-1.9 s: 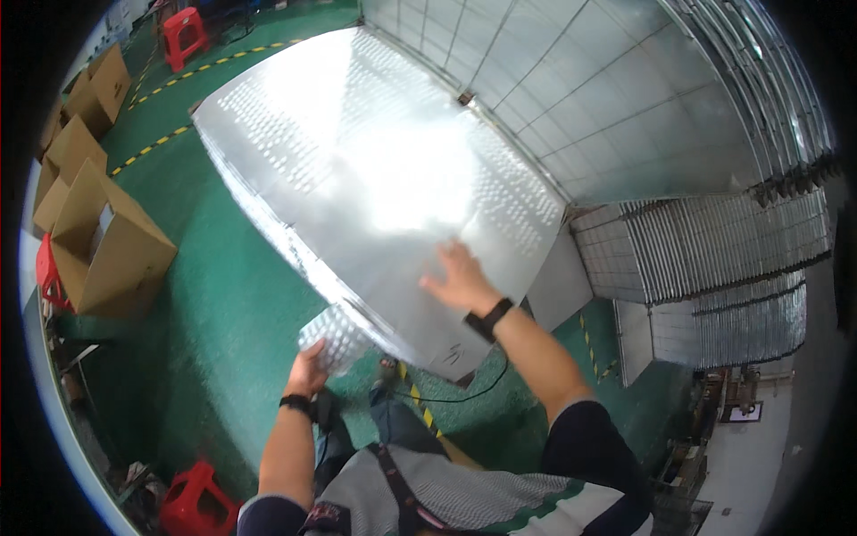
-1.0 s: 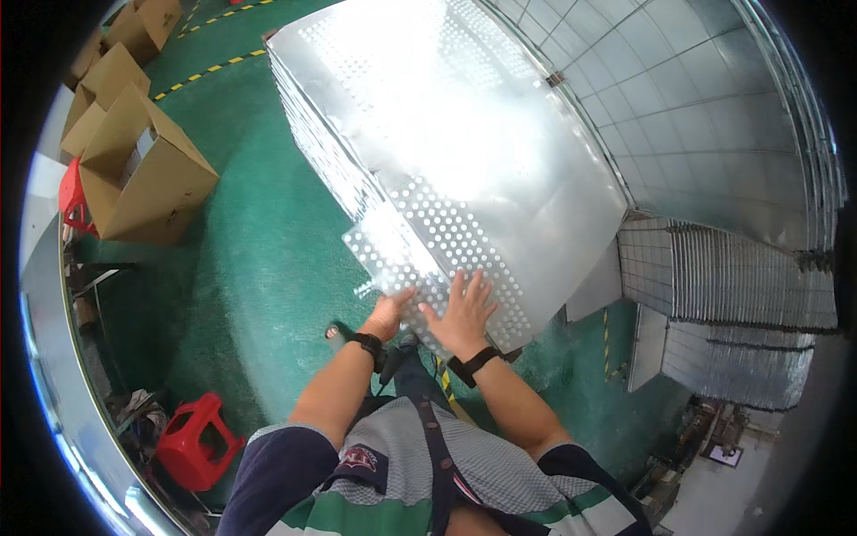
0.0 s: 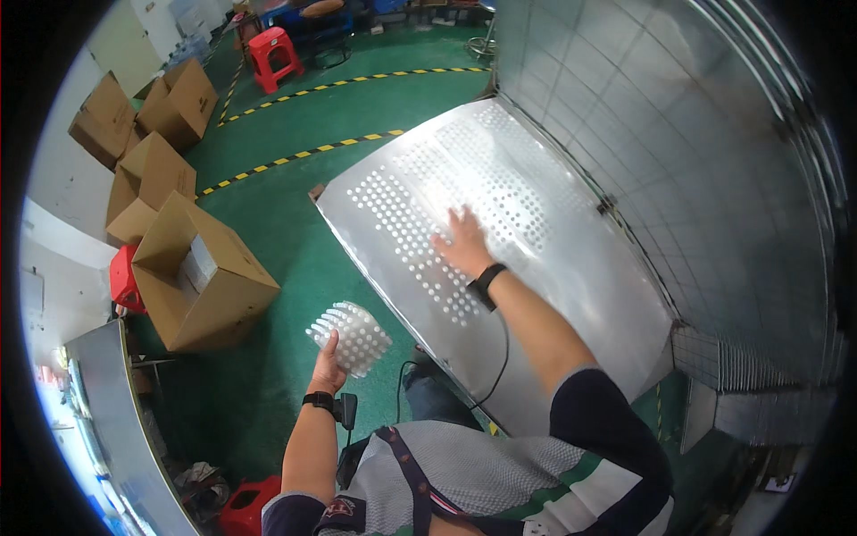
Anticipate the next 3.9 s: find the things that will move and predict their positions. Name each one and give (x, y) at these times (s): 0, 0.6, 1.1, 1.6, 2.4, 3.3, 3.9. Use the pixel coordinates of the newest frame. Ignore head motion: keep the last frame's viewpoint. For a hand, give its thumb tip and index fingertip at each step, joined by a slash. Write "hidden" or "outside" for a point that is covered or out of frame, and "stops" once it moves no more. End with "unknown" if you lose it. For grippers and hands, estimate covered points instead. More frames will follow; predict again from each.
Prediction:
stack of clear plastic sheets with white dots: (349, 336) (356, 303) (349, 299) (342, 317) (360, 303) stops
hinged metal rack tray: (509, 255) (509, 255) (509, 255) (509, 255) (509, 255) (648, 172) (703, 165)
left hand: (332, 330)/(347, 327) (359, 305)/(364, 303) (332, 291)/(350, 292) (334, 315)/(338, 311) (329, 290)/(365, 290) (325, 293)/(356, 292) (323, 295)/(352, 296)
right hand: (431, 240)/(452, 210) (386, 308)/(412, 262) (399, 287)/(413, 246) (489, 189)/(512, 169) (385, 324)/(387, 288) (663, 296)/(693, 278) (388, 297)/(410, 258)

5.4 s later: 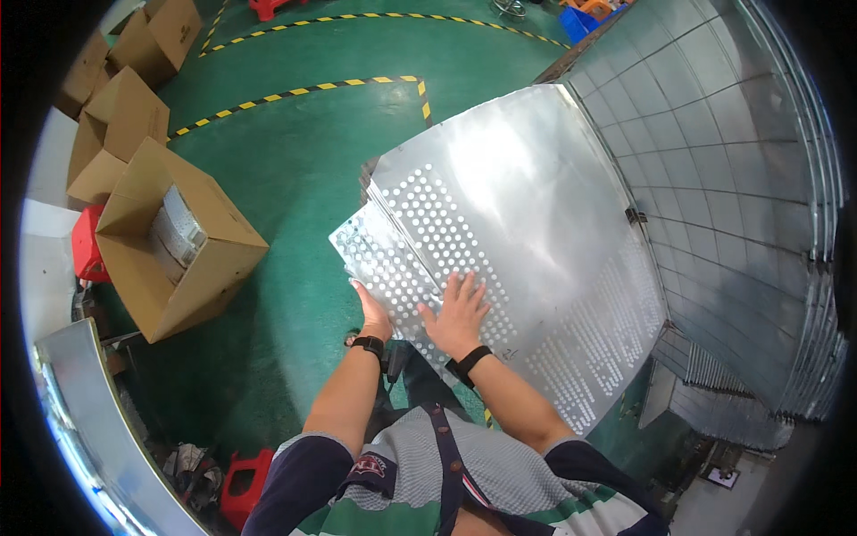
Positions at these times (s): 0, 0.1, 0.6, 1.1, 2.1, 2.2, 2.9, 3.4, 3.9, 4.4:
stack of clear plastic sheets with white dots: (388, 279) (387, 279) (407, 315) (458, 401) (469, 406) (471, 406) (475, 388) (485, 387) (482, 387) (471, 396)
hinged metal rack tray: (529, 241) (529, 241) (529, 241) (529, 241) (529, 241) (529, 241) (529, 241) (529, 241) (559, 287) (722, 326)
left hand: (350, 279)/(376, 274) (350, 279)/(380, 275) (358, 314)/(383, 304) (420, 401)/(437, 383) (436, 410)/(452, 391) (437, 409)/(452, 390) (452, 397)/(463, 383) (453, 392)/(472, 380) (449, 387)/(460, 377) (437, 397)/(462, 380)
right hand: (425, 305)/(462, 273) (430, 309)/(465, 273) (422, 389)/(427, 351) (576, 369)/(590, 341) (568, 364)/(582, 335) (587, 338)/(604, 312) (519, 402)/(549, 377) (508, 434)/(515, 411) (568, 430)/(575, 410) (609, 378)/(620, 356)

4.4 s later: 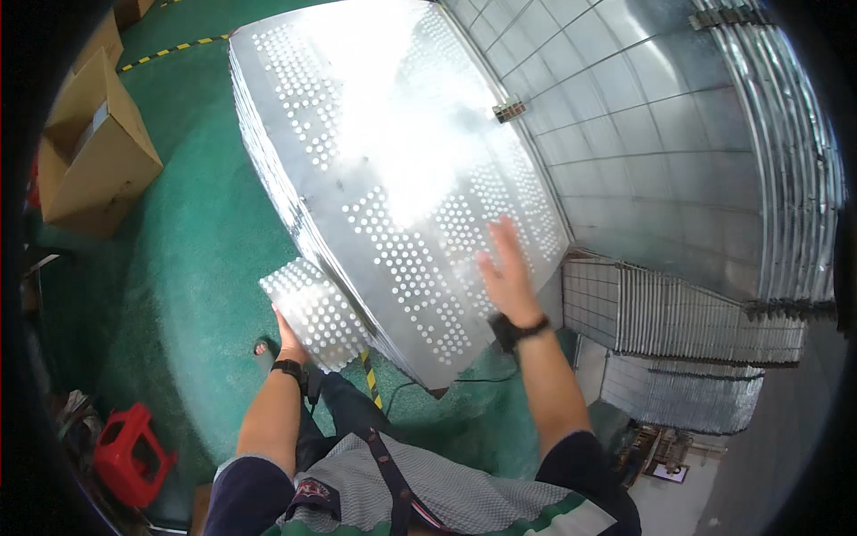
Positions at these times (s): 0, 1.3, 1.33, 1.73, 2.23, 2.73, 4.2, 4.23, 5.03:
stack of clear plastic sheets with white dots: (316, 314) (315, 313) (311, 315) (311, 310) (327, 314) (291, 276) (252, 159) (246, 158) (256, 188)
left hand: (271, 303)/(307, 294) (282, 306)/(308, 302) (282, 307)/(308, 303) (278, 310)/(302, 302) (286, 305)/(318, 296) (254, 276)/(286, 269) (233, 177)/(258, 181) (226, 180)/(250, 182) (227, 180)/(251, 181)
right hand: (479, 259)/(490, 226) (464, 240)/(487, 213) (477, 227)/(501, 204) (465, 228)/(496, 207) (367, 325)/(403, 289) (297, 328)/(316, 281) (241, 191)/(249, 147) (244, 180)/(254, 135) (328, 117)/(366, 90)

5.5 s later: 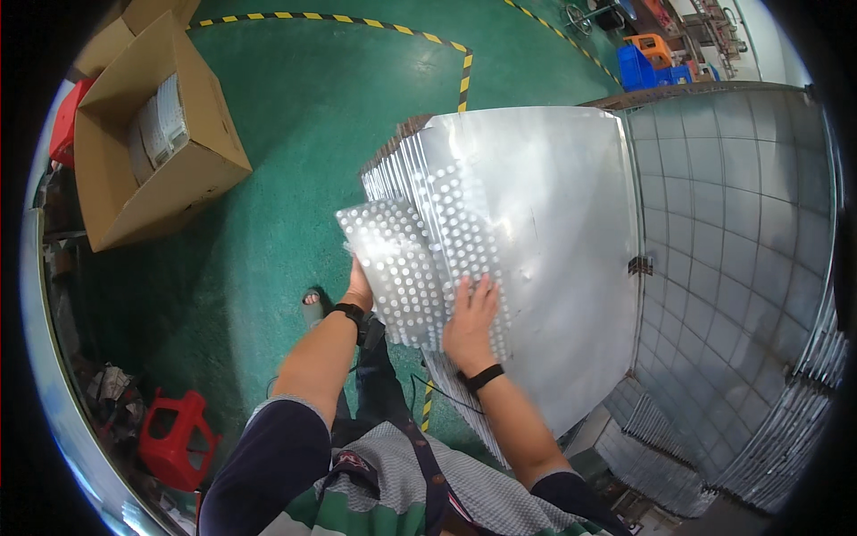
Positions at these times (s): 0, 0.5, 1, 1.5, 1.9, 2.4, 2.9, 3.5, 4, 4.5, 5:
stack of clear plastic sheets with white dots: (398, 272) (382, 278) (382, 272) (369, 268) (377, 272) (375, 257) (349, 269) (387, 258) (398, 294) (389, 334) (403, 346)
hinged metal rack tray: (536, 261) (535, 263) (678, 261) (714, 240) stops
left hand: (356, 248)/(384, 249) (346, 251)/(374, 252) (349, 245)/(377, 249) (331, 247)/(359, 249) (342, 243)/(365, 241) (340, 256)/(363, 256) (332, 255)/(353, 256) (353, 237)/(379, 236) (360, 271)/(388, 271) (375, 321)/(399, 323) (378, 323)/(400, 320)
right hand: (444, 318)/(464, 280) (472, 377)/(503, 349) (657, 441)/(696, 438) (510, 235)/(540, 207) (426, 288)/(466, 244) (424, 321)/(449, 269) (573, 205)/(595, 199) (435, 293)/(482, 261) (417, 346)/(452, 311) (520, 351)/(546, 330) (445, 388)/(480, 362)

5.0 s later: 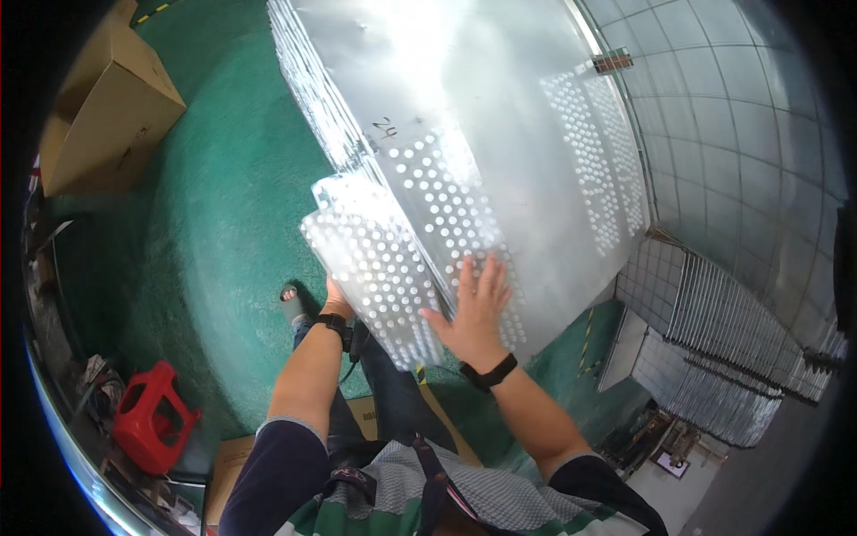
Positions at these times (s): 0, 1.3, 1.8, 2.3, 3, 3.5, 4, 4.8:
stack of clear plastic sheets with white dots: (375, 279) (366, 261) (374, 273) (362, 259) (323, 259) (554, 233) (527, 252) (560, 289)
left hand: (336, 254)/(365, 247) (334, 255)/(362, 250) (339, 253)/(363, 250) (337, 259)/(364, 251) (289, 266)/(324, 256) (533, 217)/(490, 184) (531, 189)/(523, 156) (502, 255)/(504, 248)
right hand: (430, 310)/(471, 261) (516, 231)/(553, 197) (452, 313)/(473, 267) (351, 323)/(378, 253) (326, 354)/(363, 272) (582, 306)/(572, 266) (571, 273)/(568, 272) (597, 345)/(575, 319)

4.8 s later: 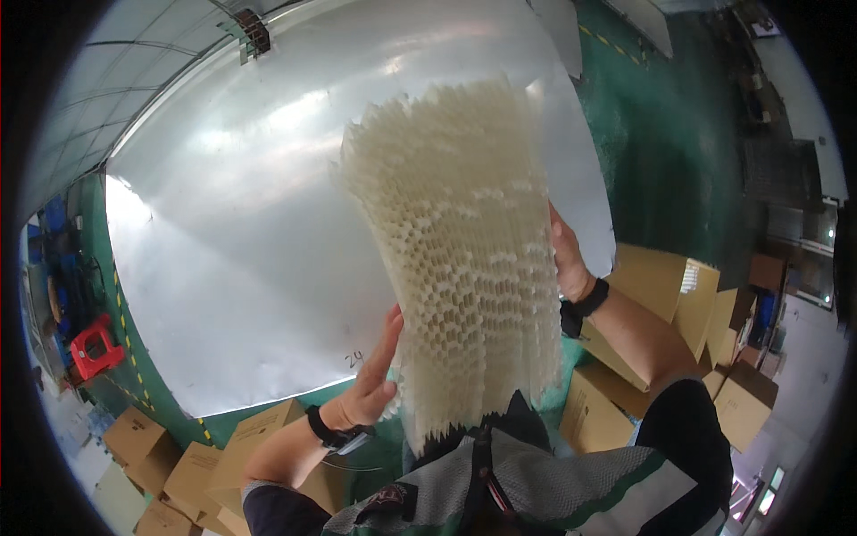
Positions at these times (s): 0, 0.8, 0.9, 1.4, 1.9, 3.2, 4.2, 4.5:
stack of clear plastic sheets with white dots: (462, 261) (465, 258) (464, 252) (451, 242) (458, 277) (766, 391) (710, 375) (699, 388)
left hand: (391, 384)/(400, 318) (424, 402)/(400, 325) (423, 366)/(393, 290) (373, 339)/(366, 266) (351, 301)/(372, 271) (795, 383)/(797, 351) (727, 391)/(734, 370) (715, 394)/(722, 376)
right hand: (560, 223)/(527, 188) (576, 245)/(551, 213) (577, 261)/(537, 245) (541, 253)/(537, 212) (538, 254)/(512, 226) unknown

